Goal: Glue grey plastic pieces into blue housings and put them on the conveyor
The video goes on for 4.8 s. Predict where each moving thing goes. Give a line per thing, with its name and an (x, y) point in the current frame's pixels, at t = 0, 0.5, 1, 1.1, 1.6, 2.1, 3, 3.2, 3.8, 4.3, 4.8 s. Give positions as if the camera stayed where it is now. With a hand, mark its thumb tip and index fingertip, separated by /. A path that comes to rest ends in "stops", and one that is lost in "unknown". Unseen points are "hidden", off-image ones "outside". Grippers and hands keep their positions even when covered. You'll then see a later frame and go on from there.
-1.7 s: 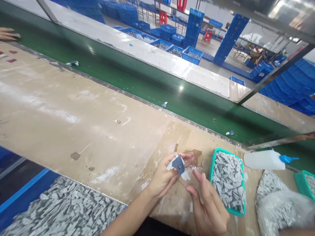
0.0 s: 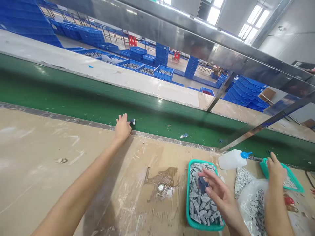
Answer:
blue housing with white tip: (132, 123) (134, 133) stops
blue housing with white tip: (203, 184) (188, 192) (189, 202) (188, 202) (159, 173) (144, 156) (171, 152) (165, 158) (160, 156) (167, 155) (168, 156)
blue housing with white tip: (185, 136) (185, 136) (185, 136) (185, 136) (185, 136) (185, 136) (175, 152) stops
small grey plastic piece: hidden hidden hidden hidden hidden hidden (196, 187) (188, 190) (166, 187) stops
left hand: (130, 124)/(128, 116) (187, 200)/(191, 186) (192, 213)/(198, 195) (192, 214)/(197, 198) (167, 179)/(164, 171) (155, 154)/(153, 155) (177, 156)/(174, 152) (165, 165)/(166, 161) (153, 167)/(154, 163) (154, 168)/(156, 166) (156, 169)/(158, 166)
right hand: (207, 189)/(203, 171) (195, 202)/(200, 184) (202, 206)/(197, 189) (200, 204)/(196, 190) (208, 192)/(205, 186) (196, 186)/(195, 187) (197, 189)/(195, 185) (188, 194)/(187, 187) (167, 192)/(168, 186) (164, 200)/(165, 189) (172, 195)/(164, 193)

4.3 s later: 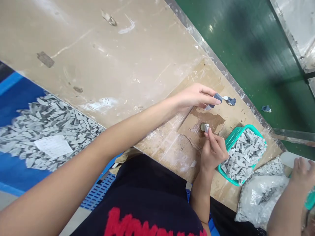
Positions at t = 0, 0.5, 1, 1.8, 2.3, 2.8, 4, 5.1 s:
blue housing with white tip: (217, 98) (217, 100) (217, 120) (218, 131) (219, 129) (214, 112) (200, 44) outside
blue housing with white tip: (266, 109) (266, 109) (266, 109) (266, 109) (266, 109) (266, 109) (266, 109) (198, 87)
small grey plastic piece: (207, 128) (205, 127) (227, 135) (224, 131) (227, 126) (230, 108) (219, 34) hidden
left hand: (219, 104)/(221, 103) (220, 107)/(222, 104) (217, 128)/(222, 122) (221, 140)/(225, 134) (227, 137)/(227, 130) (230, 114)/(227, 108) (218, 38)/(219, 34) (232, 93)/(235, 77)
right hand: (202, 136)/(206, 129) (213, 139)/(201, 130) (228, 142)/(232, 134) (227, 140)/(232, 132) (226, 142)/(235, 129) (245, 143)/(250, 129) (258, 147)/(254, 133) (257, 151)/(251, 148)

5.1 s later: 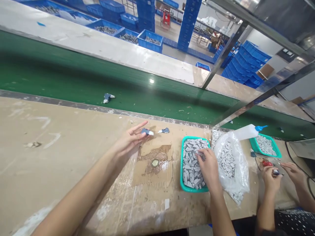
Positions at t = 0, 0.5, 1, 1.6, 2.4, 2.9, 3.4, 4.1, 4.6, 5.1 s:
blue housing with white tip: (147, 132) (140, 145) (139, 144) (143, 142) (152, 156) (156, 163) (155, 160) (137, 144) (138, 101) (120, 99)
small grey plastic piece: (198, 152) (161, 180) (158, 161) (152, 165) (161, 161) (155, 163) (153, 158) (133, 141) hidden hidden
left hand: (147, 134)/(148, 122) (143, 148)/(147, 139) (141, 147)/(143, 140) (143, 147)/(145, 140) (152, 161)/(153, 154) (154, 168)/(156, 160) (153, 163)/(154, 159) (136, 144)/(136, 140) (138, 102)/(139, 98) (169, 139)/(170, 129)
right hand: (197, 151)/(196, 151) (159, 186)/(158, 175) (157, 165)/(160, 157) (154, 168)/(153, 164) (163, 166)/(162, 160) (160, 167)/(156, 162) (159, 168)/(150, 161) (193, 151)/(191, 147) (191, 147)/(186, 151) (188, 161)/(186, 161)

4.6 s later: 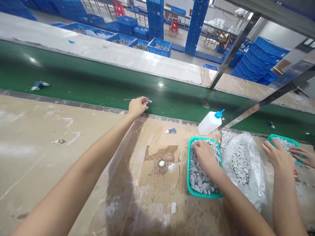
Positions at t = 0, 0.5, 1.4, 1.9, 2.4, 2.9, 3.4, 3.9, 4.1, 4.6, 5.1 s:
blue housing with white tip: (172, 131) (172, 131) (141, 144) (142, 146) (148, 155) (155, 165) (154, 166) (152, 165) (150, 163) (142, 160) (143, 159)
blue housing with white tip: (147, 102) (33, 93) stops
small grey plastic piece: hidden (194, 164) (163, 162) (158, 165) (161, 163) (160, 165) (158, 162) (156, 161) (154, 159) (146, 152) (145, 151)
left hand: (147, 103)/(148, 100) (176, 139)/(177, 129) (142, 148)/(145, 144) (144, 149)/(147, 144) (150, 160)/(150, 154) (155, 168)/(157, 163) (155, 168)/(158, 165) (156, 168)/(156, 164) (155, 165)/(156, 161) (144, 159)/(146, 151) (143, 162)/(147, 151)
right hand: (199, 148)/(194, 152) (195, 162)/(193, 162) (165, 167)/(165, 160) (162, 170)/(158, 164) (164, 168)/(162, 162) (166, 170)/(160, 165) (166, 169)/(157, 163) (164, 169)/(154, 162) (162, 169)/(151, 161) (180, 168)/(184, 154) (200, 172)/(206, 159)

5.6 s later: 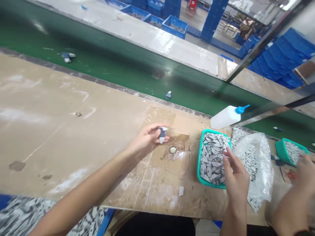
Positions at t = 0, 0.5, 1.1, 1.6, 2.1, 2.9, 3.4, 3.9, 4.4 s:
blue housing with white tip: (162, 134) (146, 82) (127, 79) stops
blue housing with white tip: (168, 95) (168, 95) (159, 88) (162, 123) (136, 130) (148, 135) (163, 147) (160, 147) (145, 143)
small grey plastic piece: hidden hidden (214, 147) (180, 150) (174, 149) (178, 147) (181, 147) (174, 144) (168, 134)
left hand: (165, 132)/(167, 126) (146, 82)/(147, 81) (160, 93)/(159, 87) (165, 125)/(162, 114) (156, 124)/(156, 114) (165, 135)/(166, 127) (171, 149)/(178, 144) (171, 150)/(176, 145) (169, 141)/(171, 133)
right hand: (224, 157)/(224, 148) (211, 138)/(211, 137) (215, 146)/(215, 139) (180, 153)/(180, 149) (178, 153)/(177, 146) (181, 153)/(182, 146) (185, 152)/(183, 145) (182, 152)/(175, 144) (189, 150)/(190, 135)

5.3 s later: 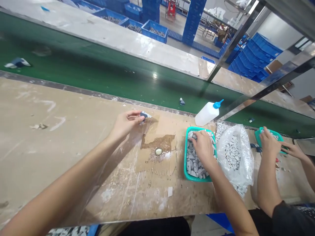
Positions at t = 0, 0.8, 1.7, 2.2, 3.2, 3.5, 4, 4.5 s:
blue housing with white tip: (145, 115) (130, 80) (130, 80) (130, 80) hidden hidden hidden hidden
blue housing with white tip: (182, 101) (182, 101) (167, 92) (161, 116) (139, 139) (137, 138) (142, 141) (151, 151)
small grey plastic piece: hidden (192, 137) (205, 147) (199, 152) (156, 152) (155, 152) (159, 151) (156, 150)
left hand: (147, 119)/(143, 114) (152, 96)/(155, 95) (159, 95)/(162, 94) (154, 124)/(164, 124) (143, 146)/(145, 136) (139, 145)/(143, 136) (144, 148)/(147, 136) (148, 157)/(151, 144)
right hand: (192, 138)/(192, 135) (192, 139)/(189, 135) (208, 149)/(206, 147) (199, 156)/(199, 152) (159, 158)/(158, 153) (159, 157)/(157, 152) (163, 156)/(161, 150) (162, 157)/(156, 150)

